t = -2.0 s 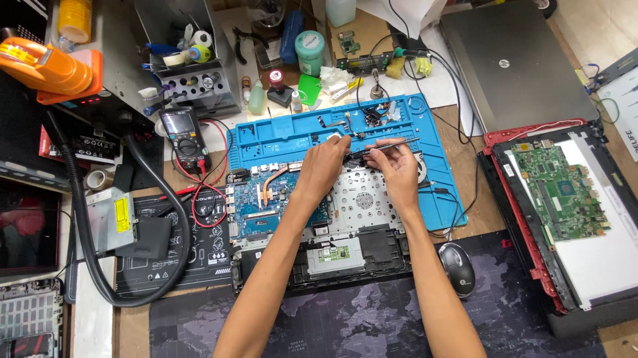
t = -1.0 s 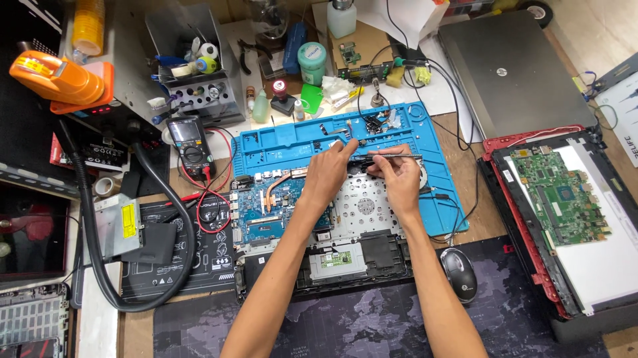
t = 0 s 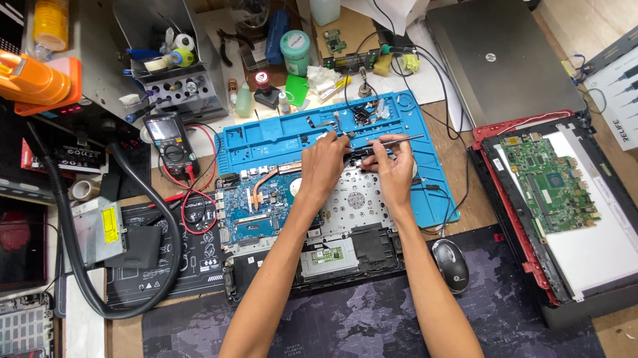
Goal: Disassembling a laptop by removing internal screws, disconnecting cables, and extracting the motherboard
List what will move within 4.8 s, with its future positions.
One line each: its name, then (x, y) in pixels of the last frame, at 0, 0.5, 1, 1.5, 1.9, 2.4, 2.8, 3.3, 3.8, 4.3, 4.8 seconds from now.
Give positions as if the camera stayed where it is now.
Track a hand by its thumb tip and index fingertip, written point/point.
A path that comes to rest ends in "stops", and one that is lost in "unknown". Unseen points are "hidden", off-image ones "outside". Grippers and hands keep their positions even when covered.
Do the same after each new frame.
thin metal tweezers: (389, 142) (383, 146) (386, 141) (361, 155) (350, 161) (232, 148) (141, 115) (122, 113) hidden hidden hidden
left hand: (347, 147)/(348, 150) (356, 141)/(358, 143) (232, 177)/(237, 171) (207, 201)/(210, 188) (205, 200)/(210, 189) (206, 198)/(212, 190) (208, 198)/(213, 190) (201, 198)/(208, 190) (195, 196)/(205, 185) stops
right hand: (377, 142)/(381, 138) (373, 147)/(373, 144) (375, 151)/(379, 133) (371, 156)/(364, 144) (352, 159)/(354, 153) (228, 145)/(231, 137) (152, 118)/(141, 114) (133, 103)/(124, 103) (134, 100)/(129, 100) (149, 106)/(149, 106) (121, 92)/(126, 94)

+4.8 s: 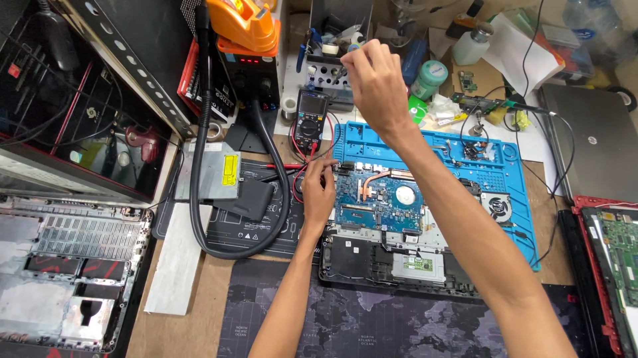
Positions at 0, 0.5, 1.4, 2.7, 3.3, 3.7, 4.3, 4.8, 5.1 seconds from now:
dark blue-handled precision screwdriver: hidden hidden hidden (426, 147) (458, 200) (460, 200) (465, 203) (470, 206) (468, 208)
left hand: (327, 168)/(336, 161) (325, 164)/(334, 162) (330, 180)/(341, 173) (415, 139)/(431, 131) (445, 205)/(469, 200) (451, 213)/(470, 198) (466, 216)/(474, 210) (467, 221)/(478, 210) (468, 221)/(476, 213)
right hand: (348, 62)/(348, 65) (346, 80)/(340, 75) (458, 236)/(460, 221) (459, 248)/(461, 240) (487, 256)/(482, 249) (514, 281)/(520, 272) (519, 314)/(535, 297) (523, 318)/(538, 297) (522, 318)/(541, 297)

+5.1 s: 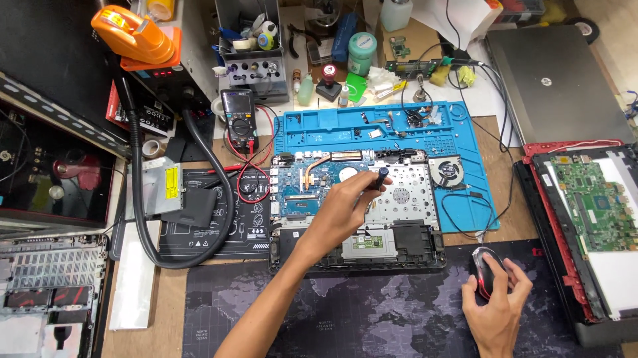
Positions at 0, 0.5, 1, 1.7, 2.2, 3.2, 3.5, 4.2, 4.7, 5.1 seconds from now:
dark blue-handled precision screwdriver: (379, 180) (375, 183) (381, 186) (373, 184) (377, 188) (384, 194) (382, 193) (398, 180) (407, 174) (485, 151)
left hand: (380, 194)/(388, 184) (377, 195)/(384, 189) (383, 198)/(387, 192) (384, 193)/(369, 195) (387, 202)/(387, 197) (373, 219)/(368, 210) (371, 219)/(366, 212) (366, 213)/(365, 211) (366, 209)/(367, 203) (364, 209)/(365, 210)
right hand: (473, 280)/(486, 257) (477, 279)/(487, 256) (473, 278)/(494, 257) (366, 196)/(388, 167) (370, 185)/(378, 184) (392, 187)/(402, 178) (388, 188)/(396, 179) (407, 174)/(423, 152) (421, 165)/(444, 145) (497, 141)/(528, 132)

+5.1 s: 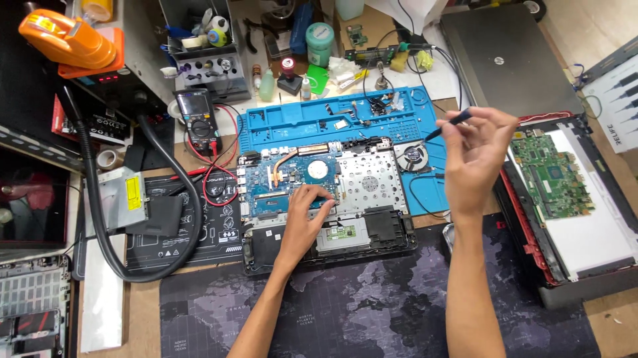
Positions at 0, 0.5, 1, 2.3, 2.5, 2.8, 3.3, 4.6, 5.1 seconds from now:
dark blue-handled precision screwdriver: (437, 133) (435, 140) (438, 137) (436, 137) (431, 137) (405, 139) (248, 141) (202, 142) (204, 138)
left hand: (332, 201)/(333, 202) (330, 175)/(331, 174) (331, 125)/(329, 127) (322, 120)/(328, 119) (269, 134)/(276, 132) (221, 178)/(228, 170) (224, 178)/(231, 168) (220, 183)/(229, 168) (220, 184)/(230, 169)
right hand: (447, 122)/(474, 111) (438, 129)/(456, 114) (439, 132)/(456, 120) (439, 130)/(456, 113) (434, 131)/(451, 114) (418, 128)/(451, 119) (244, 148)/(252, 131) (200, 141)/(197, 127) (204, 137)/(205, 120)

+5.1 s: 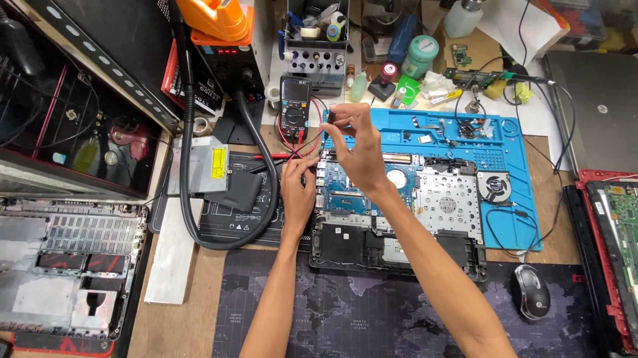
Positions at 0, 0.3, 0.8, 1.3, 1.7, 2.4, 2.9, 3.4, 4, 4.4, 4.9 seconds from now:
dark blue-handled precision screwdriver: (327, 126) (329, 126) (318, 118) (317, 120) (320, 114) (321, 121) (327, 126) (393, 144) (574, 177) (570, 180) (577, 180)
left hand: (306, 172)/(320, 160) (307, 172)/(321, 160) (306, 171)/(320, 159) (307, 172)/(320, 160) (308, 172)/(321, 160) (310, 172)/(321, 161) (313, 170)/(320, 159) (320, 166)/(322, 170) (380, 178)/(374, 179) (428, 147)/(430, 145) (423, 134)/(422, 134)
right hand: (325, 125)/(335, 109) (321, 127)/(336, 109) (305, 126)/(320, 109) (312, 119)/(317, 106) (318, 115)/(321, 103) (318, 123)/(325, 111) (323, 126)/(330, 108) (399, 137)/(419, 125) (589, 164)/(623, 159) (581, 169)/(612, 164) (589, 172)/(618, 162)

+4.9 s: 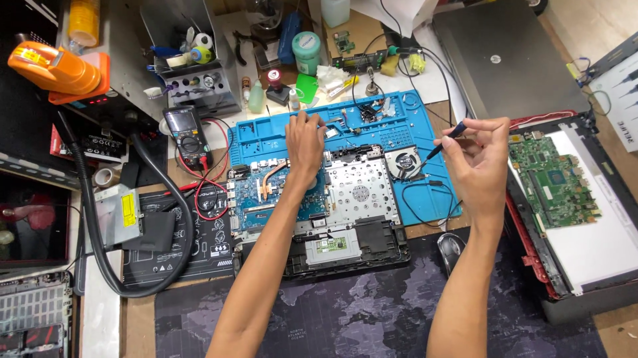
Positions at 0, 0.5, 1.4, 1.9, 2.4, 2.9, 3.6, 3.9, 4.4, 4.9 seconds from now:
dark blue-handled precision screwdriver: (439, 148) (438, 149) (437, 150) (436, 151) (431, 149) (431, 150) (422, 148) (347, 147) (142, 119) (140, 103)
left hand: (324, 129)/(322, 129) (328, 134)/(325, 131) (321, 132)/(326, 129) (320, 128)/(328, 125) (315, 138)/(319, 134) (323, 132)/(326, 129) (224, 167)/(231, 163) (214, 189)/(218, 182) (215, 189)/(221, 180) (210, 189)/(219, 181)
right hand: (447, 138)/(466, 122) (446, 138)/(466, 123) (446, 140)/(465, 124) (445, 139)/(463, 123) (436, 140)/(455, 122) (436, 140)/(456, 122) (432, 134)/(453, 123) (372, 141)/(397, 143) (149, 127)/(144, 127) (148, 110)/(141, 109)

